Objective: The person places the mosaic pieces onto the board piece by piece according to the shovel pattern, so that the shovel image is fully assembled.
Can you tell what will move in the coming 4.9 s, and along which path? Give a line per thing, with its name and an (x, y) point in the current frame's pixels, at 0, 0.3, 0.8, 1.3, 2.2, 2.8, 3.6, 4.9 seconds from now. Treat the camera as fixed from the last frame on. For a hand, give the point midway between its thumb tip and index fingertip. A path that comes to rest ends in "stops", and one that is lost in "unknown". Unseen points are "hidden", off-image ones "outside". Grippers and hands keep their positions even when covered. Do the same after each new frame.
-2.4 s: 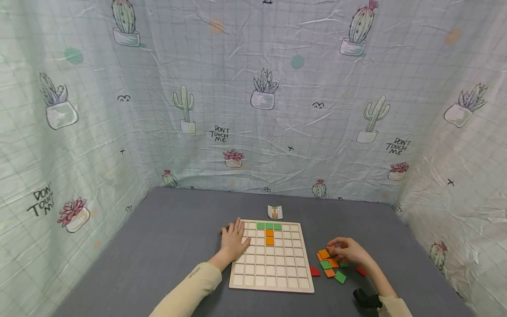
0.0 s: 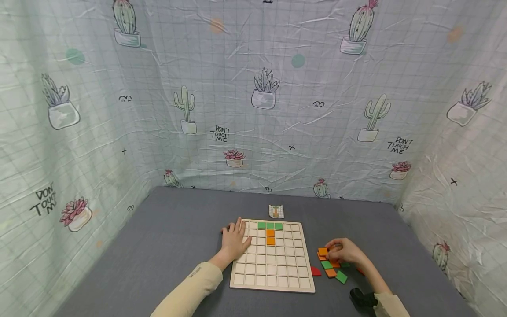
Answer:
orange square mosaic tile: (322, 252) (323, 250) (320, 250) (313, 249) (301, 250) (289, 249) (276, 249) (271, 248)
right hand: (325, 254) (324, 253) (321, 252) (315, 251) (302, 252) (290, 252) (277, 252) (272, 250)

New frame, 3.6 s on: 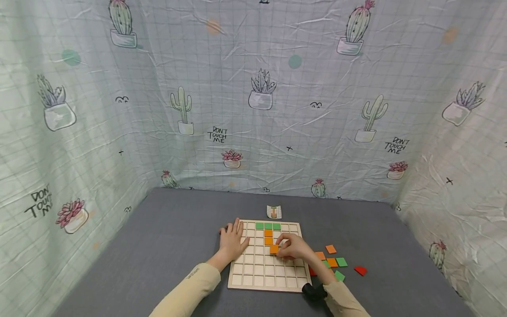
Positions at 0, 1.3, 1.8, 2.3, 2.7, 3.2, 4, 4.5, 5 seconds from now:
right hand: (275, 253) (269, 251) (269, 251) (269, 252) (269, 252) (269, 253) (276, 252) (287, 253) (305, 256)

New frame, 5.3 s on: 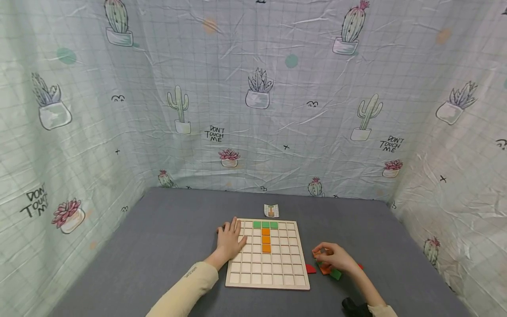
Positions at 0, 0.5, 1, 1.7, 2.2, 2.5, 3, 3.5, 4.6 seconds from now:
orange square mosaic tile: (328, 259) (328, 259) (328, 259) (327, 257) (325, 257) (326, 257) (325, 255) (323, 252) (319, 249)
right hand: (313, 256) (324, 258) (327, 259) (327, 260) (324, 258) (328, 262) (327, 261) (325, 258) (321, 253)

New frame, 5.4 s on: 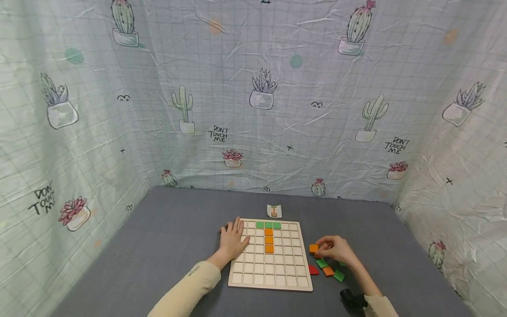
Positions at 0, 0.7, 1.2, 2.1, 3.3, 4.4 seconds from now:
orange square mosaic tile: (314, 248) (301, 245) (292, 245) (278, 251) (271, 257) (269, 258)
right hand: (315, 250) (302, 248) (292, 247) (278, 253) (271, 260) (269, 260)

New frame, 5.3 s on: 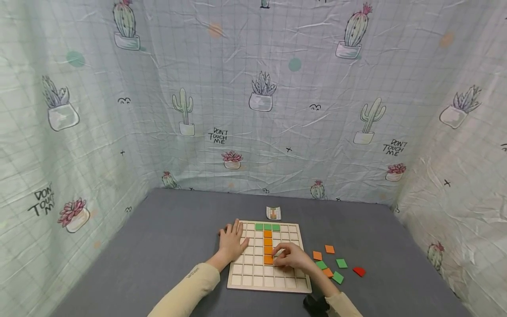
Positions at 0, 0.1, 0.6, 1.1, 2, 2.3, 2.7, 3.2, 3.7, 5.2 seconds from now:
right hand: (271, 261) (272, 261) (289, 260) (314, 257) (336, 248) (332, 250) (331, 251) (331, 250) (333, 251) (331, 247)

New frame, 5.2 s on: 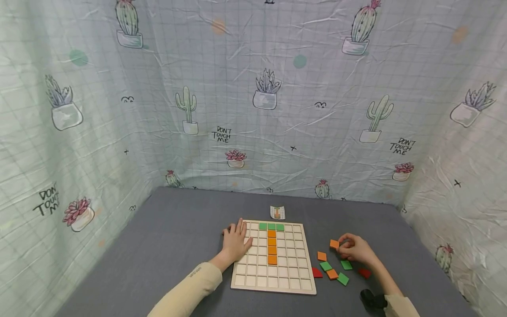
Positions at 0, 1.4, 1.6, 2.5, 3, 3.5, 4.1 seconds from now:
orange square mosaic tile: (334, 244) (315, 253) (310, 255) (283, 258) (276, 256) (269, 258) (265, 259)
right hand: (336, 248) (317, 256) (312, 258) (285, 262) (277, 259) (270, 261) (266, 261)

